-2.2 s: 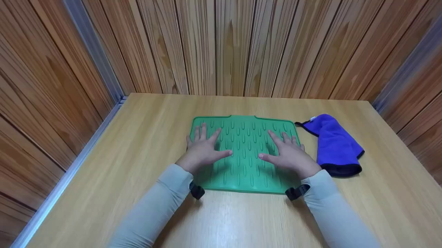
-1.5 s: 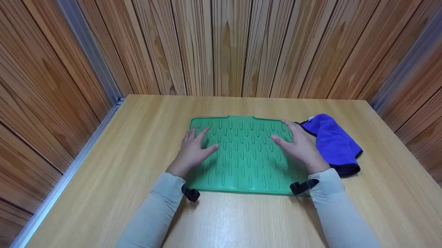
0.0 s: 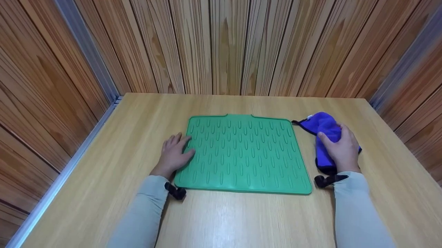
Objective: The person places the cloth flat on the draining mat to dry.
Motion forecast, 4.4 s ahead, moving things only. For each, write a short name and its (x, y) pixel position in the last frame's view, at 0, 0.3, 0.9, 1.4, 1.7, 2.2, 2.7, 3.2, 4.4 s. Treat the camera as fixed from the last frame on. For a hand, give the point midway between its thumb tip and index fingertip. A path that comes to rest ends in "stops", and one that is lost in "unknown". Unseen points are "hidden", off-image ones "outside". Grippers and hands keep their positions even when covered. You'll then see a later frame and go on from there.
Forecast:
blue cloth with black trim: (329, 135) (329, 136) (325, 138) (325, 136) (321, 135) (313, 133) (307, 130) (300, 132) (278, 139)
right hand: (333, 128) (336, 132) (335, 136) (337, 129) (334, 125) (323, 121) (317, 117) (306, 118) (281, 126)

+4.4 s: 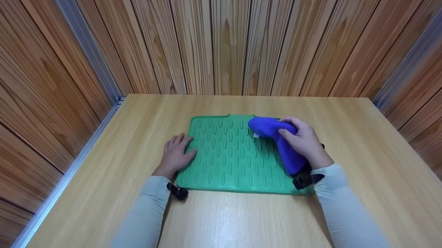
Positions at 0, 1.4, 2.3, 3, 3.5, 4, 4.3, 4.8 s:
blue cloth with black trim: (280, 139) (272, 146) (270, 147) stops
right hand: (283, 126) (275, 135) (272, 140) stops

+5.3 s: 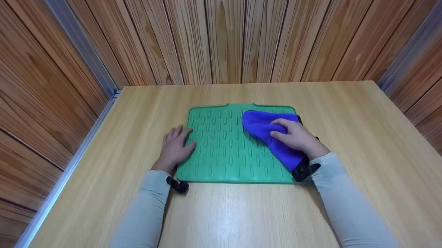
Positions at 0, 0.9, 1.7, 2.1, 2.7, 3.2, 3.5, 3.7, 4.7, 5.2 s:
blue cloth with black trim: (271, 139) (272, 138) (270, 139) (269, 137) (257, 138) (246, 140) (248, 141) (251, 140) stops
left hand: (197, 135) (199, 135) (220, 136) (220, 137) (219, 136) (222, 132) (233, 131) (235, 133) (234, 135) (219, 135)
right hand: (273, 130) (274, 128) (273, 129) (268, 123) (252, 121) (242, 124) (245, 123) (250, 120) (270, 122) (289, 116)

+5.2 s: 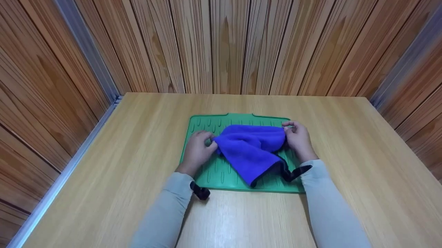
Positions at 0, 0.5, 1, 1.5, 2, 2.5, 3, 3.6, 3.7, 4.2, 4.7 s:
left hand: (218, 143) (218, 144) (219, 147) (222, 151) (221, 150) (212, 146) (206, 145) (207, 145) (207, 145) (202, 142) (202, 146)
right hand: (286, 127) (284, 129) (276, 139) (272, 145) (271, 144) (282, 135) (286, 132) (278, 137) stops

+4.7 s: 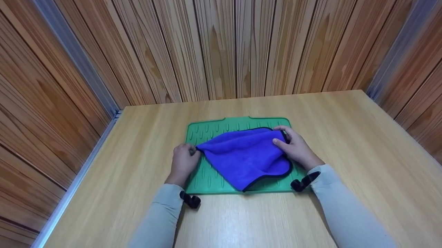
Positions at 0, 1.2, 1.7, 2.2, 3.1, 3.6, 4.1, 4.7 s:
left hand: (201, 152) (202, 152) (203, 154) (212, 152) (213, 154) (215, 155) (218, 163) (211, 158)

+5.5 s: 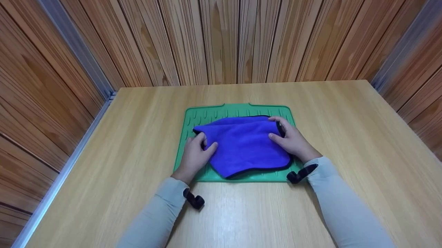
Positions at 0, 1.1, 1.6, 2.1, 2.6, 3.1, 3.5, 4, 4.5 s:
left hand: (213, 146) (212, 142) (211, 142) (211, 142) (210, 143) (206, 142) (206, 138) stops

